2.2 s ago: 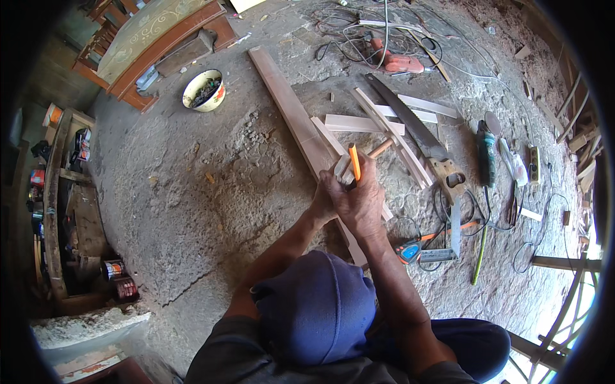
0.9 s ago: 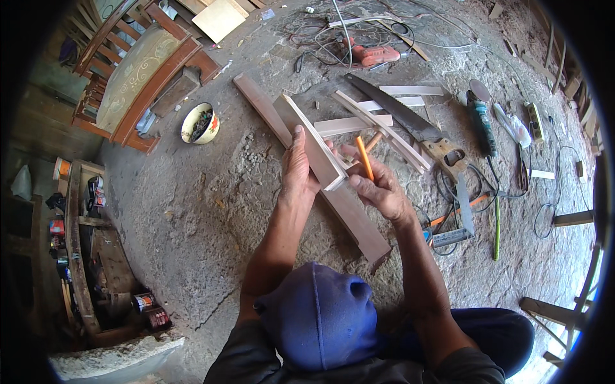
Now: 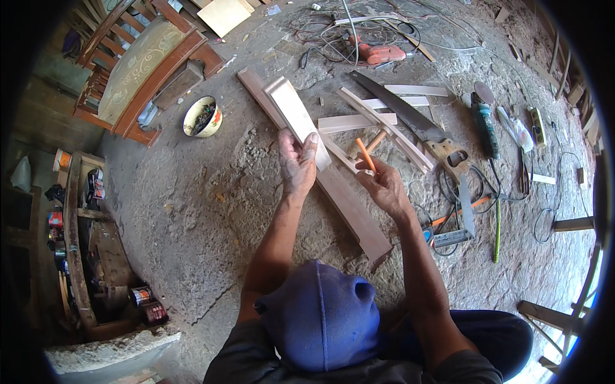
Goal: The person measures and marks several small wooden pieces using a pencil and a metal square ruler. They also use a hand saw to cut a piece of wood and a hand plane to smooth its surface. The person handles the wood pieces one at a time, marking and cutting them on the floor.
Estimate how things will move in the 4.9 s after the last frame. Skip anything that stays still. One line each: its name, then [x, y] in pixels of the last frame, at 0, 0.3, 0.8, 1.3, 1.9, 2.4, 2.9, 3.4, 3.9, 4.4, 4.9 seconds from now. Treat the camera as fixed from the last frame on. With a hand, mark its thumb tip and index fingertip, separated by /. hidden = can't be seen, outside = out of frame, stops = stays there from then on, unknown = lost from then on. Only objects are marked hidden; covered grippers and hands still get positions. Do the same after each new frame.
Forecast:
short stack of pale wood strips: [298, 122] [298, 135] [306, 139] [307, 142] [311, 143] [313, 144] [341, 177] [339, 184] [332, 191] [321, 190] [300, 199]
orange carpenter's pencil: [366, 156] [374, 157] [383, 157] [381, 157] [381, 159] [379, 161] [374, 146] [373, 151] [360, 155] [361, 153] [356, 168]
left hand: [312, 134]/[302, 126] [311, 146]/[301, 137] [319, 152]/[310, 144] [318, 154]/[310, 144] [320, 157]/[313, 148] [322, 156]/[315, 149] [334, 201]/[321, 189] [328, 210]/[318, 200] [325, 214]/[314, 206] [313, 214]/[301, 207] [298, 207]/[299, 200]
right hand: [359, 176]/[360, 157] [365, 174]/[364, 162] [370, 170]/[370, 159] [368, 169]/[367, 160] [369, 172]/[368, 164] [366, 173]/[365, 166] [343, 162]/[351, 154] [343, 165]/[348, 166] [338, 168]/[343, 172] [348, 163]/[354, 166] [364, 178]/[371, 175]

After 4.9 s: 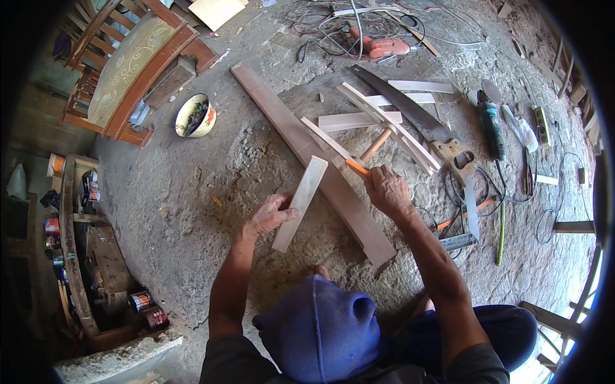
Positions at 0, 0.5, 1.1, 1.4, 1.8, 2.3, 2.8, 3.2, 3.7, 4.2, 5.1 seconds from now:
short stack of pale wood strips: [300, 204] [303, 189] [301, 180] [302, 181] [304, 183] [309, 182] [302, 181] [300, 182] [292, 188] stops
orange carpenter's pencil: [359, 169] [438, 118] [449, 123] [401, 137] [405, 156] stops
H-shaped wooden frame with dowel: [376, 146] [452, 109] [471, 130] stops
left hand: [298, 213]/[299, 204] [304, 192]/[308, 187] [303, 180]/[303, 179] [303, 182]/[302, 183] [303, 188]/[304, 189] [304, 187]/[296, 183] [296, 187]/[279, 182] [286, 190]/[275, 186] [336, 169]/[327, 149] stops
right hand: [368, 180]/[374, 177] [441, 133]/[448, 134] [449, 139]/[451, 131] [404, 152]/[401, 139] [327, 162]/[336, 166] [329, 161]/[334, 169] [322, 160]/[330, 167] [320, 163]/[328, 169] [333, 159]/[339, 165] [357, 133]/[355, 121] [450, 172]/[450, 150]

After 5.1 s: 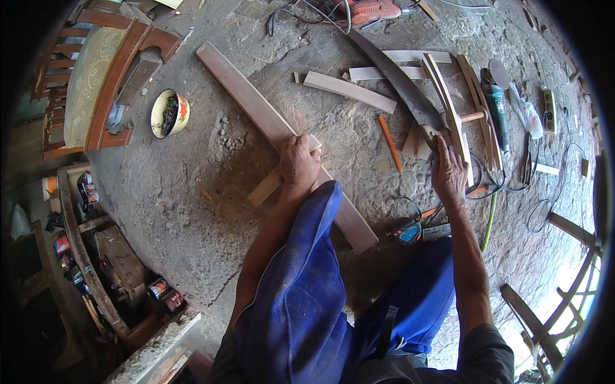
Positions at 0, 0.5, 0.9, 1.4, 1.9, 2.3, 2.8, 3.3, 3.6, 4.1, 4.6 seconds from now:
short stack of pale wood strips: [275, 180] [274, 178] [273, 180] [267, 184] stops
hand saw with wooden handle: [411, 96] [407, 147] [382, 200] [348, 178] [356, 184] [346, 172] [342, 168] [331, 156] [343, 172] stops
right hand: [440, 157]/[442, 135] [405, 277]/[445, 217] [390, 243]/[399, 220] [382, 246]/[387, 217] [388, 253]/[393, 225] [377, 241]/[379, 214] [378, 235]/[379, 207] [371, 226]/[368, 200] [384, 238]/[382, 210] [379, 234]/[376, 208] [378, 235]/[379, 203]

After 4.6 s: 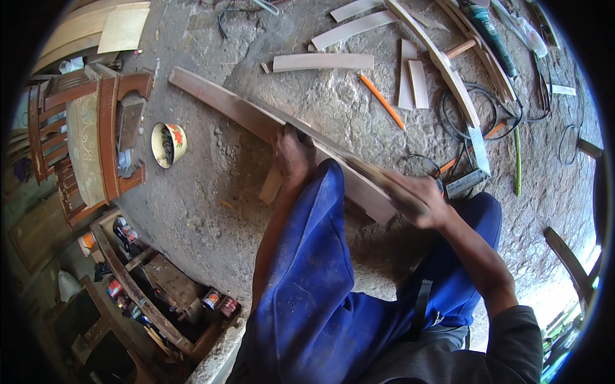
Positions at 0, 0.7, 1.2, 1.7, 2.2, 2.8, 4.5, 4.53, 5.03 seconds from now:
hand saw with wooden handle: [331, 149] [306, 131] [308, 132] [308, 132] [308, 131] [337, 150] [325, 144] [316, 139] [314, 134]
right hand: [394, 205]/[384, 171] [372, 190]/[361, 158] [375, 190]/[364, 159] [379, 190]/[367, 161] [376, 189]/[364, 160] [401, 208]/[390, 180] [391, 200]/[380, 169] [386, 197]/[373, 167] [385, 192]/[372, 162]

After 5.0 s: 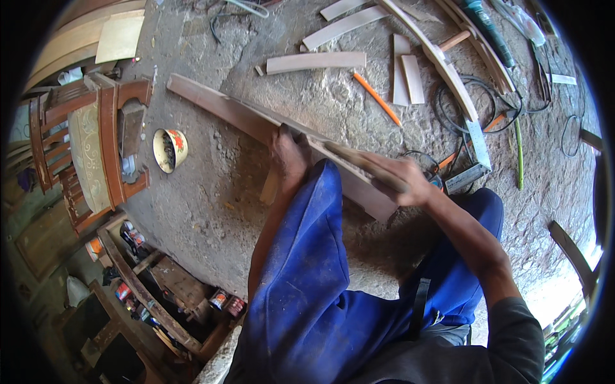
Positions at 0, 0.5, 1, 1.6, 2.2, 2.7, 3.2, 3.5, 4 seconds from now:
short stack of pale wood strips: [270, 185] [271, 184] [270, 185] [271, 185] [271, 185] [271, 184] [271, 184] [288, 161] [243, 152]
hand saw with wooden handle: [309, 134] [351, 161] [314, 135] [341, 149] [350, 160] [322, 141] [316, 122] [299, 107] [339, 167]
left hand: [300, 134]/[290, 125] [301, 134]/[289, 125] [300, 135]/[288, 128] [300, 134]/[289, 127] [300, 136]/[289, 128] [296, 137]/[287, 127] [296, 134]/[283, 125] [275, 173]/[273, 166] [251, 181]/[243, 176]
right hand: [382, 190]/[368, 161] [423, 214]/[409, 194] [382, 187]/[370, 158] [407, 202]/[393, 175] [414, 211]/[401, 185] [387, 194]/[379, 162] [388, 173]/[373, 147] [394, 149]/[368, 135] [379, 180]/[360, 163]

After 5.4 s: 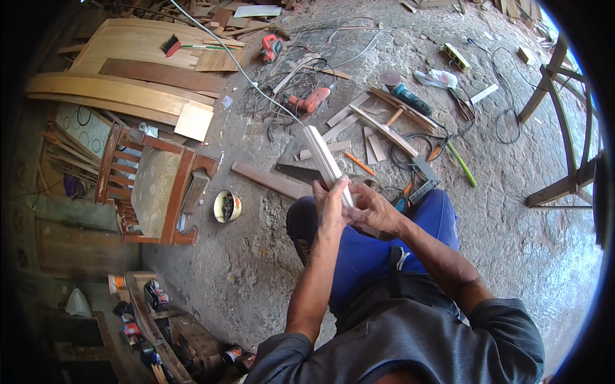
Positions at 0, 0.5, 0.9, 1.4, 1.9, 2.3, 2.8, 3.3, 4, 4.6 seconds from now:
short stack of pale wood strips: [329, 167] [329, 186] [318, 189] [323, 190] [325, 201] [324, 203] [327, 203] [340, 202] [335, 184] [324, 202]
left hand: [342, 178]/[333, 177] [323, 190]/[334, 180] [318, 198]/[320, 186] [323, 195]/[320, 184] [294, 182]/[306, 167] [277, 183]/[289, 161] [282, 187]/[286, 172] [308, 206]/[302, 187] [327, 194]/[326, 180] [322, 216]/[317, 210]
right hand: [344, 211]/[347, 194] [343, 221]/[340, 206] [337, 228]/[337, 208] [347, 223]/[342, 219] [353, 229]/[347, 225] [355, 228]/[350, 221] [358, 220]/[354, 210] [377, 212]/[374, 198] [355, 186]/[350, 171] [331, 246]/[323, 241]

